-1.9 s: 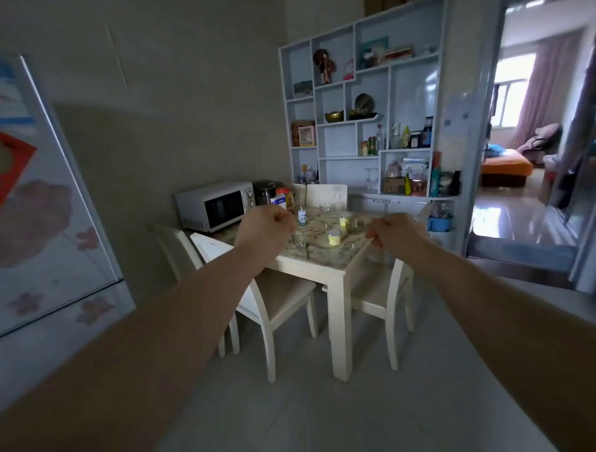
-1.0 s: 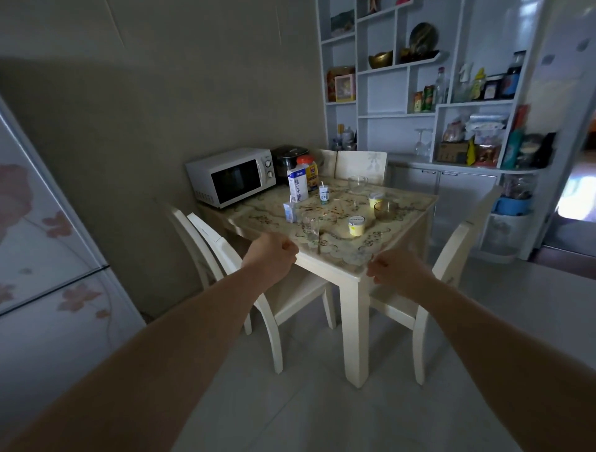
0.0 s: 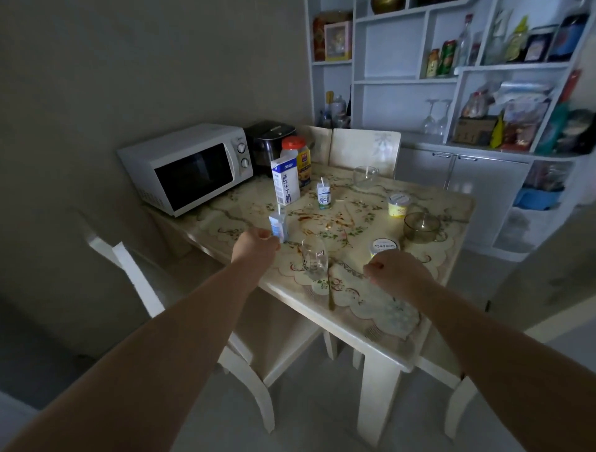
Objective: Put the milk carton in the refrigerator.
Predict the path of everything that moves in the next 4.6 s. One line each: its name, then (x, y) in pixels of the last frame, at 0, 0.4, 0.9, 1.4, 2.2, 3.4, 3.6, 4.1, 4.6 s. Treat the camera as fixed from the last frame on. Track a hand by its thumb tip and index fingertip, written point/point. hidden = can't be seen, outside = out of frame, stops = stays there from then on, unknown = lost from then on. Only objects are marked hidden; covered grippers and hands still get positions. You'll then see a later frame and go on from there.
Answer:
white and blue milk carton: (286, 179) (286, 179) (286, 179) (285, 173) (286, 176) (197, 210) (150, 237) outside hidden
left hand: (274, 240)/(277, 246) (272, 202)/(275, 206) (276, 176)/(273, 177) (281, 164)/(268, 165) (286, 166)/(274, 162) (193, 180)/(164, 183) (143, 206)/(104, 210) outside unknown
right hand: (370, 267)/(378, 280) (350, 203)/(355, 215) (325, 189)/(325, 195) (316, 177)/(317, 184) (317, 181)/(318, 188) (252, 212)/(256, 223) (216, 238)/(221, 248) (29, 405)/(67, 415) outside

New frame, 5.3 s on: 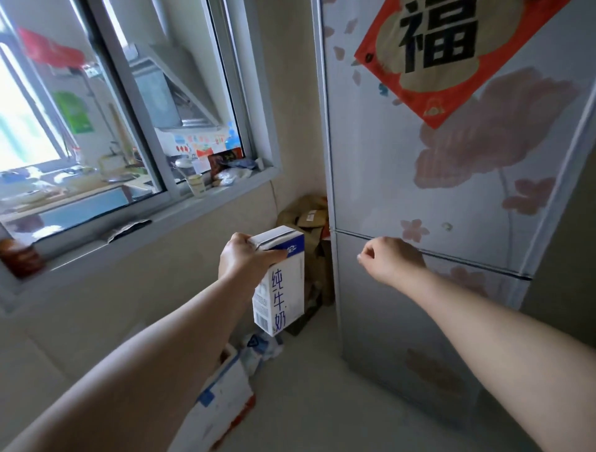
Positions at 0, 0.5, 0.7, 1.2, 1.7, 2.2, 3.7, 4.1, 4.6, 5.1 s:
white and blue milk carton: (279, 282) (284, 216) (284, 207) (279, 192) (286, 191) (285, 197) (249, 245) (249, 246) (267, 254) (315, 220)
upper refrigerator door with red decoration: (447, 116) (447, 116) (447, 116) (447, 116) (424, 129) (428, 132) (399, 150) (410, 154) (464, 158) (565, 137)
left hand: (285, 249)/(257, 244) (287, 189)/(265, 187) (287, 182)/(268, 181) (281, 173)/(270, 168) (289, 172)/(280, 169) (286, 178)/(278, 173) (249, 223)/(245, 210) (247, 223)/(247, 209) (268, 232)/(265, 212) (314, 191)/(305, 175)
right hand: (359, 249)/(364, 258) (342, 183)/(343, 191) (335, 177)/(334, 180) (316, 159)/(316, 157) (322, 162)/(327, 157) (326, 164)/(331, 162) (282, 228)/(289, 217) (275, 261)/(291, 241) (311, 319)/(340, 274) (351, 303)/(363, 285)

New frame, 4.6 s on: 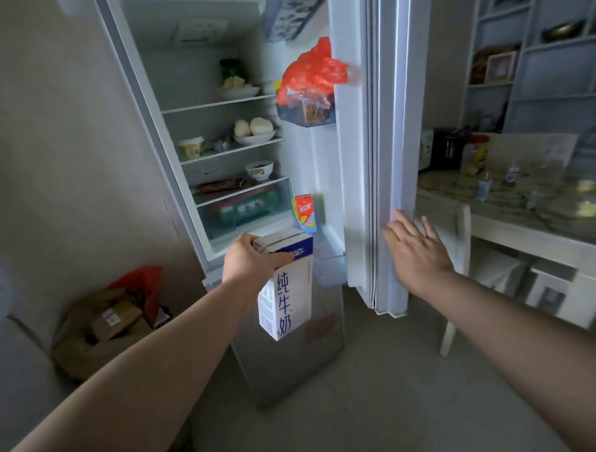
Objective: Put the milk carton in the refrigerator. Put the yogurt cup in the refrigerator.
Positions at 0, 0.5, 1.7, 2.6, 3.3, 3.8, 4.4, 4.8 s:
white and blue milk carton: (286, 286) (314, 220) (365, 190) (353, 200) (353, 202) (353, 202) hidden hidden
upper refrigerator door with red decoration: (349, 149) (383, 128) stops
left hand: (293, 254)/(265, 246) (318, 192)/(290, 189) (367, 169)/(350, 170) (363, 183)/(341, 184) (400, 196)/(405, 191) (521, 221)/(531, 227) (594, 220)/(593, 219) outside
right hand: (407, 249)/(383, 223) (385, 242)/(372, 233) (404, 229)/(398, 228) (405, 223)/(397, 223) (482, 253)/(472, 258) outside/(593, 281) outside outside

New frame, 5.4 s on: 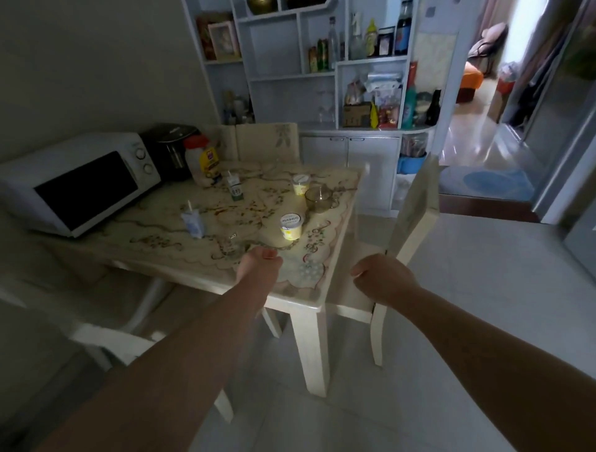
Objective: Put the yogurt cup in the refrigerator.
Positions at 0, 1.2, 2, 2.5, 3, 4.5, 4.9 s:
yellow yogurt cup with white lid: (292, 226) (291, 222) (283, 214) (271, 193) (268, 194) (236, 252) (235, 303)
yellow yogurt cup with white lid: (301, 185) (301, 185) (301, 185) (301, 184) (300, 188) (280, 237) (287, 272)
left hand: (275, 257)/(278, 257) (292, 218)/(275, 210) (296, 214)/(274, 203) (286, 192)/(262, 185) (283, 191)/(259, 187) (261, 252)/(218, 244) (266, 298)/(213, 297)
right hand: (357, 272)/(350, 274) (318, 189)/(310, 194) (311, 182)/(304, 182) (306, 182)/(307, 170) (295, 187)/(301, 172) (279, 245)/(276, 213) (291, 286)/(279, 244)

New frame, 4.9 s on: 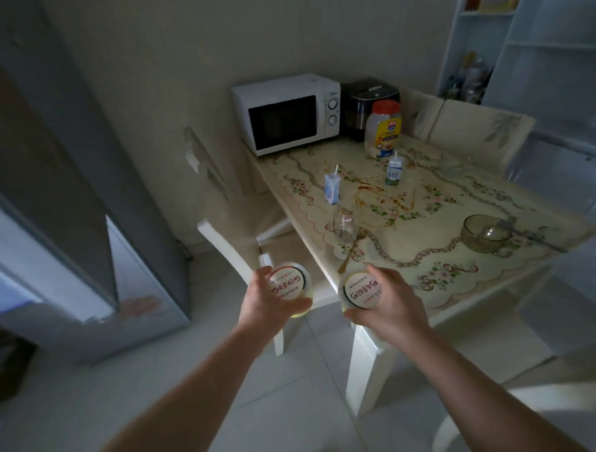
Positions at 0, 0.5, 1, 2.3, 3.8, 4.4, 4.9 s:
yellow yogurt cup with white lid: (288, 285) (162, 404) outside outside (16, 240) stops
yellow yogurt cup with white lid: (361, 292) (261, 383) outside outside outside outside outside
left hand: (311, 303)/(274, 267) (195, 424)/(138, 387) outside outside outside/(7, 221) outside outside
right hand: (343, 312)/(367, 261) (240, 439)/(262, 337) outside outside outside outside outside

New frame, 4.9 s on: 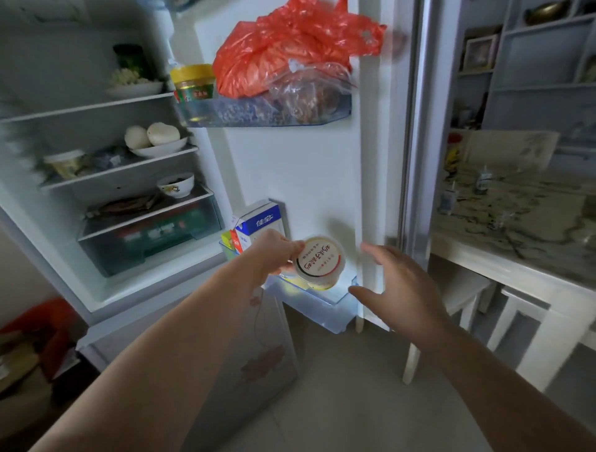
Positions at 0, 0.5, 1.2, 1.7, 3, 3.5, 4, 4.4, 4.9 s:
upper refrigerator door with red decoration: (307, 158) (307, 158) (311, 165) (320, 164) (156, 194) (120, 169) (114, 170) (130, 168) (126, 175)
yellow yogurt cup with white lid: (319, 262) (329, 280) (331, 294) (331, 294) hidden hidden hidden hidden hidden
left hand: (304, 242)/(298, 254) (313, 259)/(305, 263) (312, 267)/(310, 273) (301, 256)/(301, 258) (129, 340)/(111, 343) (59, 325)/outside (84, 284)/(39, 245) (81, 272)/(41, 239) (110, 258)/(59, 236)
right hand: (351, 285)/(360, 238) (426, 296)/(431, 267) (407, 291)/(432, 245) (410, 293)/(433, 246) (219, 424)/(220, 364) (188, 329)/(185, 294) (198, 279)/(194, 252) (183, 264)/(181, 243) (178, 265)/(180, 246)

